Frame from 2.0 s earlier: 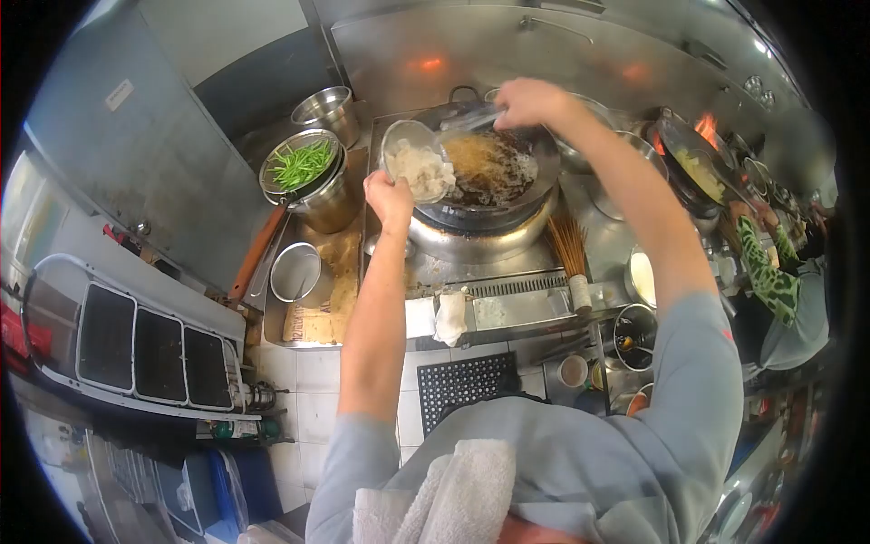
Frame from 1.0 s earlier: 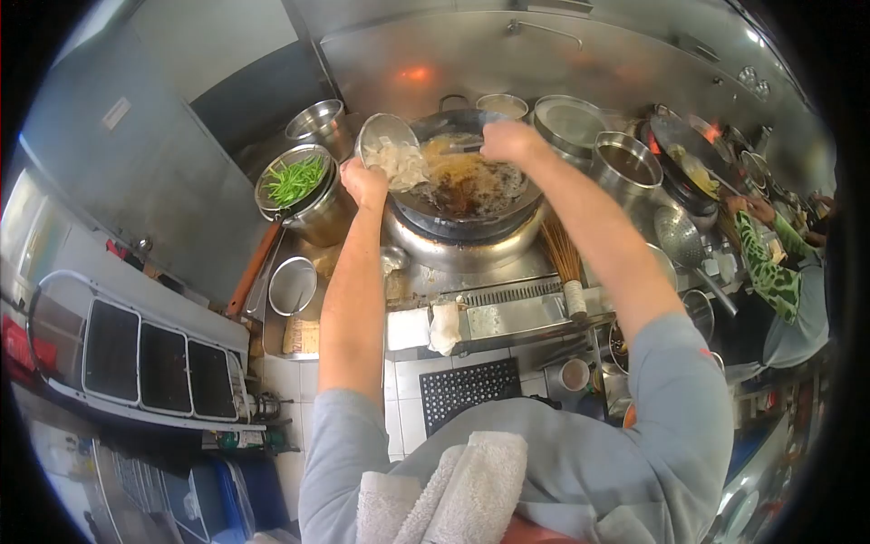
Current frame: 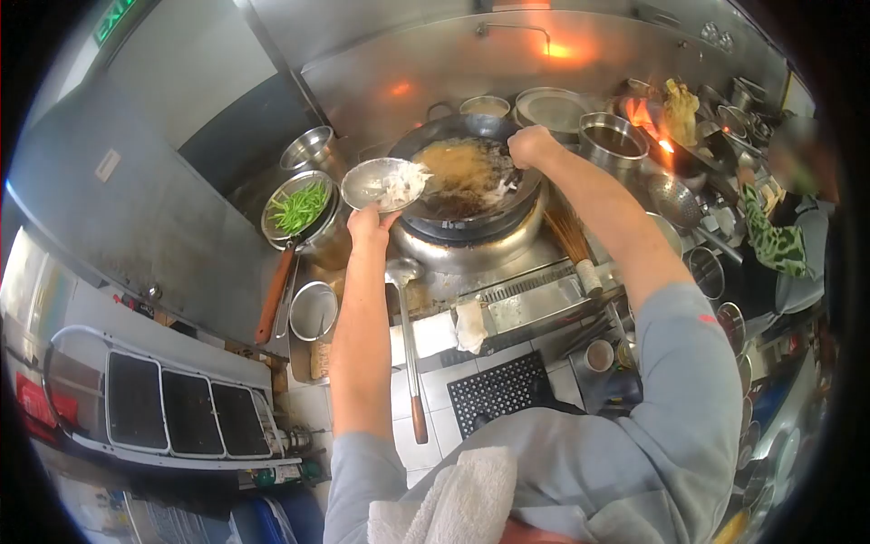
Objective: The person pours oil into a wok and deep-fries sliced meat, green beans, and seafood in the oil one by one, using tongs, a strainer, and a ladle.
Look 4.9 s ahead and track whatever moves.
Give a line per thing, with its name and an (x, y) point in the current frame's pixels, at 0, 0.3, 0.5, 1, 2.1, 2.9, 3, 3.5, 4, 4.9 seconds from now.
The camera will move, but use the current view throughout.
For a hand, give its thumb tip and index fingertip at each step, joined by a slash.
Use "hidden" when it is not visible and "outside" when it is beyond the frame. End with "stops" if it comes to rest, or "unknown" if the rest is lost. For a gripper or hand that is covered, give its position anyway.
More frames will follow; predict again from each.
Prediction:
small steel mixing bowl: (381, 185) (415, 178) (431, 170) (424, 183) (419, 200) (414, 202) (401, 210) (421, 201) (430, 195) (422, 192)
metal tongs: (511, 177) (522, 142) (484, 155) (518, 152) (485, 166) (493, 157) (489, 161) (459, 193) (524, 152) (502, 131)
battered white seafood pieces: (401, 185) (435, 181) (444, 185) (449, 189) (437, 209) (423, 211) (410, 219) (431, 217) (446, 201) (440, 200)
left hand: (377, 205)/(371, 195) (410, 198)/(405, 187) (426, 196)/(424, 193) (422, 194)/(419, 188) (425, 207)/(418, 208) (418, 220)/(412, 215) (406, 226)/(398, 222) (417, 225)/(414, 217) (430, 211)/(422, 202) (426, 209)/(421, 202)
right hand: (526, 161)/(522, 156) (536, 135)/(535, 130) (523, 145)/(519, 139) (544, 148)/(540, 142) (514, 147)/(509, 142) (517, 143)/(511, 136) (514, 149)/(505, 141) (495, 167)/(492, 156) (548, 137)/(544, 131) (540, 118)/(537, 110)

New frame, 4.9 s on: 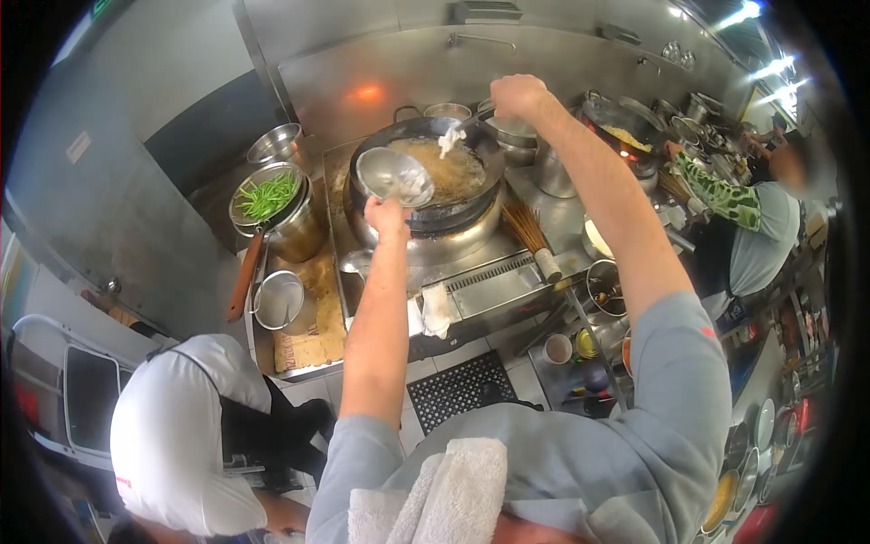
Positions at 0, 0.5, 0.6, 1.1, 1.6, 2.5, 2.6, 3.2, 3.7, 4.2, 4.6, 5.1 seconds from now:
small steel mixing bowl: (394, 177) (395, 177) (407, 172) (360, 189) (402, 177) (388, 183) (385, 184) (341, 217) (417, 173) (383, 187) (384, 182) (388, 190)
metal tongs: (473, 120) (456, 118) (446, 155) (459, 160) (427, 178) (411, 185) (417, 170) (398, 152) (454, 167) (489, 137) (462, 116) (453, 140)
battered white seafood pieces: (411, 185) (407, 188) (416, 187) (375, 197) (399, 194) (384, 200) (397, 199) (357, 220) (427, 195) (477, 153) (457, 157) (425, 164)
left hand: (397, 193)/(392, 186) (391, 197)/(389, 195) (400, 194)/(398, 197) (363, 204)/(361, 208) (388, 202)/(387, 205) (380, 209)/(380, 206) (378, 209)/(377, 206) (340, 241)/(334, 232) (407, 203)/(405, 196) (386, 206)/(380, 202) (382, 209)/(379, 202) (384, 216)/(381, 213)
right hand: (508, 109)/(505, 104) (487, 120)/(489, 115) (479, 146)/(483, 138) (483, 152)/(483, 145) (459, 165)/(457, 156) (444, 172)/(442, 164) (450, 157)/(449, 151) (422, 155)/(426, 150) (493, 158)/(490, 151) (505, 134)/(504, 130) (490, 122)/(490, 110) (485, 133)/(483, 126)

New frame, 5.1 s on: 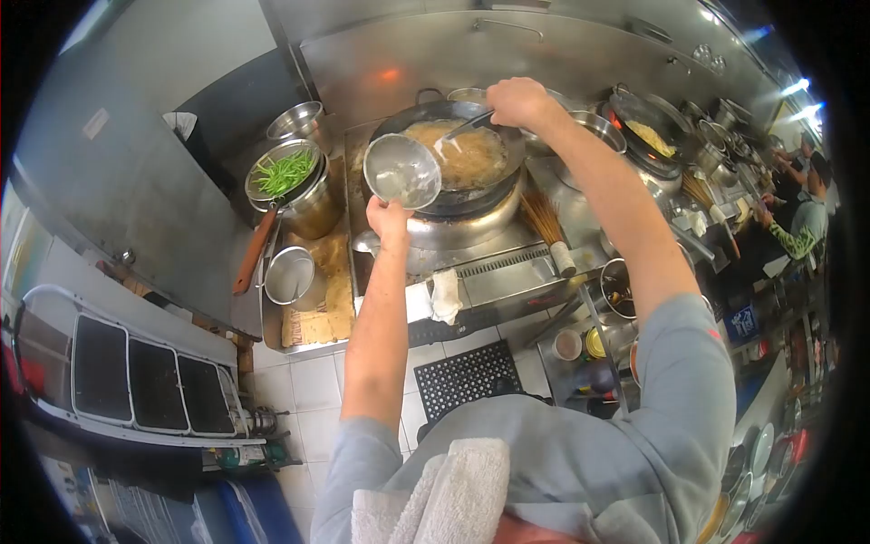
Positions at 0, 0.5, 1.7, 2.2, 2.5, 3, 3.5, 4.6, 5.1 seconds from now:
small steel mixing bowl: (402, 171) (399, 160) (364, 207) (294, 438) (296, 429) (561, 419) outside outside outside
metal tongs: (469, 124) (437, 158) (505, 126) (315, 286) (292, 295) stops
left hand: (397, 197)/(394, 194) (398, 191)/(395, 189) (376, 237)/(365, 224) (299, 473)/(291, 463) (297, 468)/(289, 455) (532, 421)/(540, 414) outside (608, 433)/(623, 407) (282, 250)/(273, 261)
right hand: (503, 119)/(502, 111) (474, 148)/(471, 139) (529, 125)/(528, 122) (345, 293)/(346, 308) (318, 300)/(311, 321) (673, 514)/(676, 492) outside outside outside

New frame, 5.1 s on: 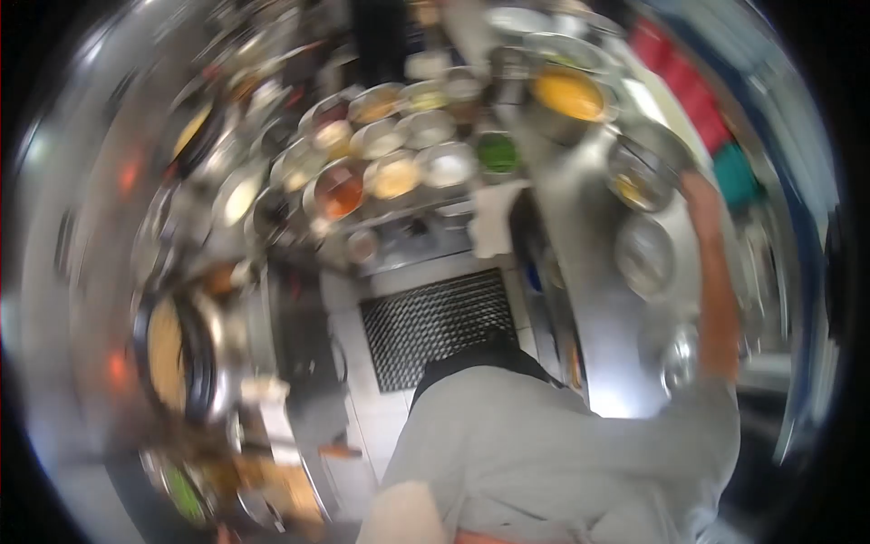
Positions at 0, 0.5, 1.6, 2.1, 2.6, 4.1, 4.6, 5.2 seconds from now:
large steel bowl: (650, 166) (662, 179) (214, 297) (600, 175) (645, 176) stops
wire strainer with wooden handle: (183, 492) (178, 494) (132, 353) (165, 354) (152, 409) hidden (167, 358) (167, 358)
pile of green beans: (183, 492) (182, 498) (230, 298) (603, 188) (646, 185) stops
white wiping cloth: (493, 218) (493, 218) (493, 218) (493, 218) (493, 218) (477, 203) (498, 188) (491, 197)
left hand: (218, 515)/(227, 522) (215, 533)/(210, 529) (288, 470)/(276, 468) (234, 452)/(236, 459) (217, 483)/(218, 478) (437, 258)/(434, 244) (482, 199)/(481, 193) (416, 295)/(407, 276)
right hand: (688, 189)/(682, 176) (696, 208)/(695, 206) (238, 280)/(239, 282) (663, 194)/(658, 185) (701, 210)/(710, 205) (455, 212)/(460, 212) (484, 196)/(479, 195) (477, 229)/(480, 229)

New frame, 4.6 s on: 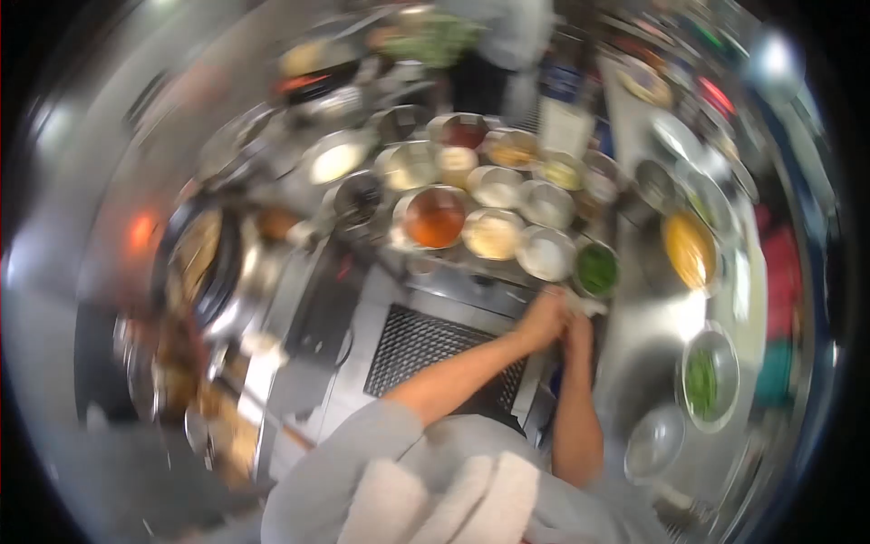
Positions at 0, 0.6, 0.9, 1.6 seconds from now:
left hand: (564, 316)/(567, 310) (450, 357)/(453, 334) (361, 444)/(359, 440) (301, 457)/(295, 452)
right hand: (566, 308)/(562, 303) (539, 328)/(542, 326) (448, 353)/(452, 342) (285, 422)/(297, 405)

